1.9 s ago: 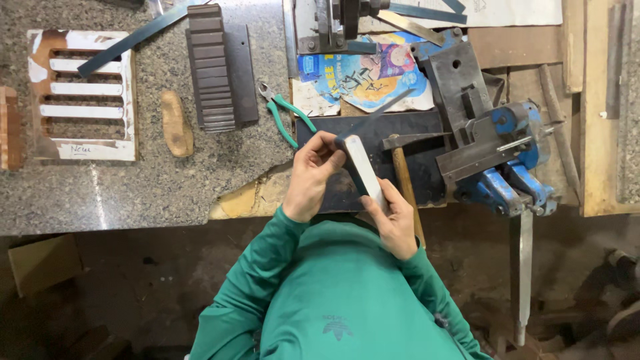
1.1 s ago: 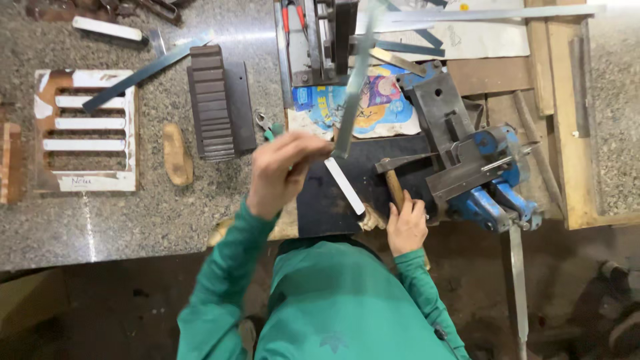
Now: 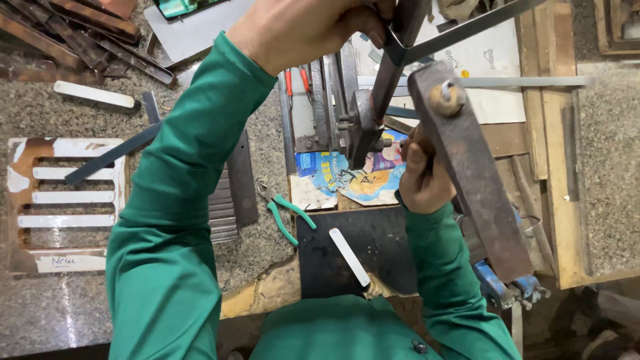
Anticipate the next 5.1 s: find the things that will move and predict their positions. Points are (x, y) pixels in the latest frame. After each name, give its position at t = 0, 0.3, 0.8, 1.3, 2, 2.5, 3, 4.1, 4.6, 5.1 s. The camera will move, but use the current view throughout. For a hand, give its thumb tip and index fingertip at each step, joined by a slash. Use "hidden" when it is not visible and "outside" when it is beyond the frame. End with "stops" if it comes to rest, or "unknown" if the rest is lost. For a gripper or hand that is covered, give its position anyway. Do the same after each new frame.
bent blue steel strip: (415, 53) (413, 57) (412, 63) (412, 80) (333, 253) (368, 275) (401, 300) (408, 294) (396, 271) (410, 274)
white-faced wooden template bar: (349, 257) (349, 257) (349, 257) (349, 257) (352, 253) (374, 297) (384, 315) (384, 312) (383, 296) (372, 252)
wooden-handled hammer: (435, 125) (441, 126) (413, 139) (411, 216) (405, 265) stops
left hand: (362, 20)/(375, 17) (352, 24)/(369, 25) (357, 24)/(375, 30) (358, 61)/(374, 60) (320, 283)/(326, 264) (355, 307)/(360, 284) (382, 329)/(382, 290) (394, 323)/(386, 284) (386, 301)/(380, 276) (405, 299)/(408, 283)
right hand: (412, 145)/(426, 120) (416, 139)/(428, 115) (397, 146)/(401, 132) (401, 234)/(410, 208) (359, 287)/(366, 266) (385, 349)/(396, 311) (389, 355)/(400, 322) (383, 359)/(404, 337) (383, 351)/(399, 315) (382, 288)/(392, 266)

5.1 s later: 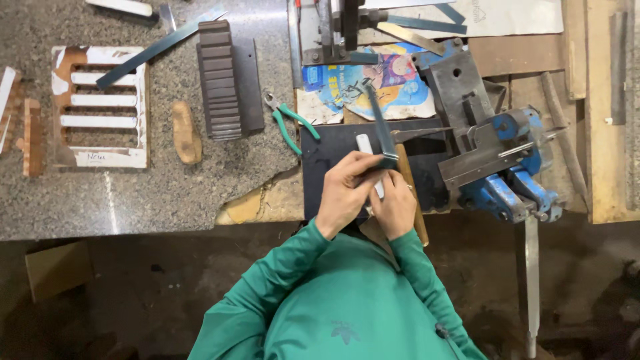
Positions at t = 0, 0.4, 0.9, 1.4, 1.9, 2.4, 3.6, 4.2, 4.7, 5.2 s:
bent blue steel strip: (387, 148) (444, 86) (463, 84) (456, 85) (454, 86) (475, 73) (303, 123) (329, 135) (336, 138) (333, 131)
white-faced wooden template bar: (370, 162) (367, 171) (367, 171) (367, 171) (367, 171) (367, 171) (362, 161) (341, 184) (338, 186) (342, 180)
long steel lever handle of the bending machine: (530, 285) (530, 285) (513, 288) (501, 280) (492, 277) (499, 275) (526, 288) stops
left hand: (381, 173)/(385, 157) (440, 115)/(445, 99) (456, 89)/(463, 80) (450, 92)/(458, 85) (445, 94)/(453, 86) (464, 82)/(472, 72) (287, 149)/(292, 129) (309, 159)/(315, 140) (323, 162)/(320, 139) (323, 155)/(325, 137)
right hand: (373, 189)/(384, 166) (509, 271)/(544, 266) (534, 334)/(549, 342) (524, 323)/(538, 328) (510, 319)/(524, 322) (509, 315)/(522, 318) (354, 181)/(367, 144) (338, 204)/(341, 165) (338, 209)/(342, 171) (340, 222)/(350, 183)

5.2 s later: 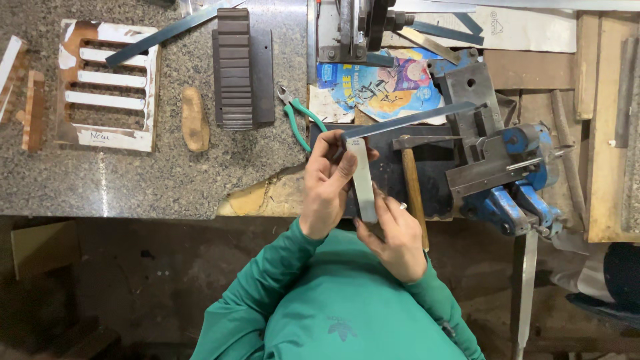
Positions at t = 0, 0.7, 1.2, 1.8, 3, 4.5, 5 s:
bent blue steel strip: (362, 131) (361, 131) (364, 133) (378, 137) (340, 127) (487, 98) (475, 98)
white-faced wooden template bar: (362, 180) (357, 179) (360, 182) (373, 189) (373, 162) (365, 162) (365, 162)
long steel lever handle of the bending machine: (526, 298) (526, 298) (526, 298) (526, 298) (526, 298) (507, 300) (498, 290)
left hand: (351, 153)/(352, 136) (349, 149)/(361, 125) (351, 147)/(362, 124) (351, 147)/(379, 134) (344, 146)/(341, 144) (479, 104)/(486, 97) (468, 102)/(475, 96)
right hand: (357, 220)/(372, 183) (354, 224)/(369, 182) (355, 221)/(375, 184) (372, 215)/(390, 190) (382, 182)/(394, 165) (531, 347)/(545, 357) (512, 324)/(525, 333)

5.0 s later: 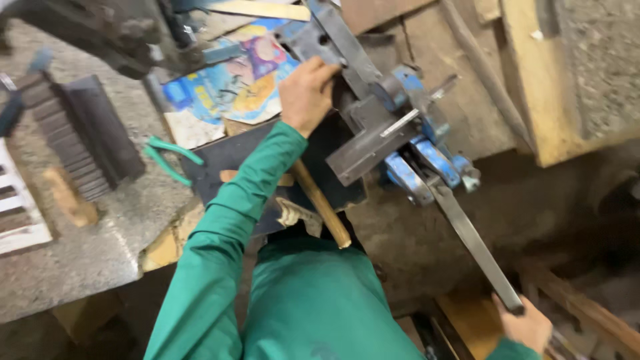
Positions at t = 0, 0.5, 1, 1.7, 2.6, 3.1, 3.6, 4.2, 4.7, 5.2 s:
bent blue steel strip: (338, 66) (341, 66) (343, 75) (196, 306) (101, 208) (117, 215) (146, 229) (143, 233) (135, 256) (150, 257)
white-faced wooden template bar: (258, 178) (258, 178) (258, 178) (258, 178) (253, 180) (202, 242) (219, 234) (225, 240) (222, 259) (220, 253)
long steel lever handle of the bending machine: (478, 248) (484, 253) (473, 245) (433, 309) stops
left hand: (332, 74)/(336, 65) (338, 75)/(342, 65) (343, 87)/(341, 74) (187, 297)/(184, 293) (101, 238)/(101, 221) (110, 246)/(113, 224) (129, 257)/(141, 234) (124, 262)/(139, 237) (137, 298)/(139, 258) (143, 293)/(141, 227)
right hand: (492, 288)/(510, 292) (495, 294)/(511, 294) (474, 290)/(494, 285) (263, 274)/(246, 271) (250, 207)/(249, 190) (193, 284)/(166, 252) (199, 288)/(184, 252) (205, 283)/(197, 250) (211, 294)/(195, 267) (217, 284)/(195, 260)

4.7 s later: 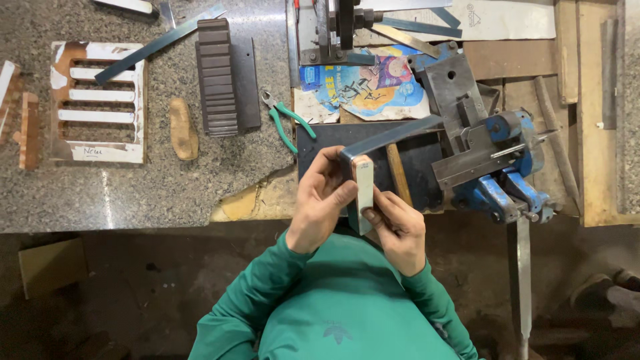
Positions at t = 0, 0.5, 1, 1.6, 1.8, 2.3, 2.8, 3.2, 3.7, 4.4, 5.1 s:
bent blue steel strip: (360, 147) (369, 152) (355, 135) (354, 137) (352, 131) (354, 132) (357, 136) (348, 136) (344, 128) (361, 138) (370, 141)
white-faced wooden template bar: (364, 194) (361, 189) (356, 183) (356, 184) (352, 181) (356, 179) (355, 182) (351, 179) (348, 174) (365, 186) (372, 183)
left hand: (351, 179)/(350, 154) (360, 175)/(360, 131) (342, 153)/(345, 120) (344, 156)/(345, 124) (339, 152)/(344, 124) (342, 153)/(348, 126) (345, 157)/(347, 132) (335, 148)/(346, 127) (326, 135)/(341, 118) (337, 151)/(365, 124) (358, 157)/(359, 147)
right hand: (365, 212)/(366, 183) (364, 208)/(367, 178) (354, 225)/(365, 186) (357, 217)/(371, 190) (352, 225)/(367, 188) (361, 222)/(363, 185) (350, 223)/(364, 194) (350, 217)/(365, 186) (357, 224)/(362, 182) (362, 214)/(380, 184) (361, 208)/(367, 198)

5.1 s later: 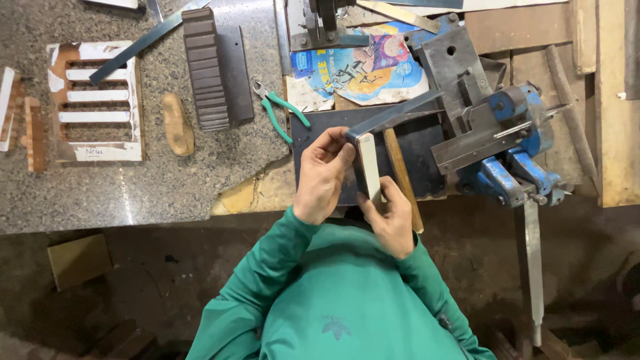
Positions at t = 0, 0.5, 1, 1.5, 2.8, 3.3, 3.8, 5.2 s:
bent blue steel strip: (362, 128) (369, 107) (477, 64) (462, 63) (462, 69) (456, 68) (461, 69) (285, 105)
white-faced wooden template bar: (368, 172) (359, 165) (367, 150) (367, 150) (367, 150) (367, 150) (367, 150) (377, 154)
long steel lever handle of the bending machine: (531, 268) (531, 268) (524, 248) (511, 279) (502, 267) (503, 267) (512, 267) (501, 282)
left hand: (350, 146)/(351, 135) (363, 133)/(366, 121) (442, 72)/(467, 62) (441, 60)/(453, 56) (430, 64)/(446, 63) (428, 64)/(442, 63) (426, 65)/(438, 64) (274, 131)/(279, 122)
right hand: (358, 199)/(364, 188) (354, 176)/(370, 168) (512, 280)/(536, 280) (539, 331)/(555, 338) (515, 311)/(534, 318) (516, 314)/(534, 317) (522, 313)/(538, 315) (366, 172)/(383, 126)

